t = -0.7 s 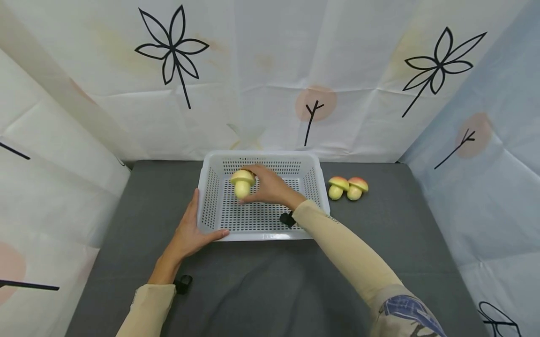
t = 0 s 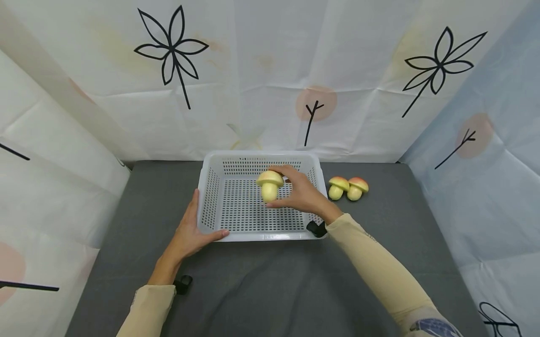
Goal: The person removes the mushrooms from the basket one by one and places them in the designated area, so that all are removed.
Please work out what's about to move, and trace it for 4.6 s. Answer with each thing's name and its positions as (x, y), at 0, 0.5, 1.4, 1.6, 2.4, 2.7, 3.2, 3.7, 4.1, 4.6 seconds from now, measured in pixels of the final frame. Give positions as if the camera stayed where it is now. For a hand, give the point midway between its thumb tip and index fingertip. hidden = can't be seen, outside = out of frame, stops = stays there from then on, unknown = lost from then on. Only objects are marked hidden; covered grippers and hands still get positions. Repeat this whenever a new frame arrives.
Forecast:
pale yellow toy mushroom: (270, 184) (294, 180) (343, 177) (351, 178) (382, 181) (386, 183) (383, 191) (377, 191) stops
right hand: (266, 188) (291, 184) (342, 179) (350, 181) (382, 182) (385, 183) (383, 190) (377, 191) stops

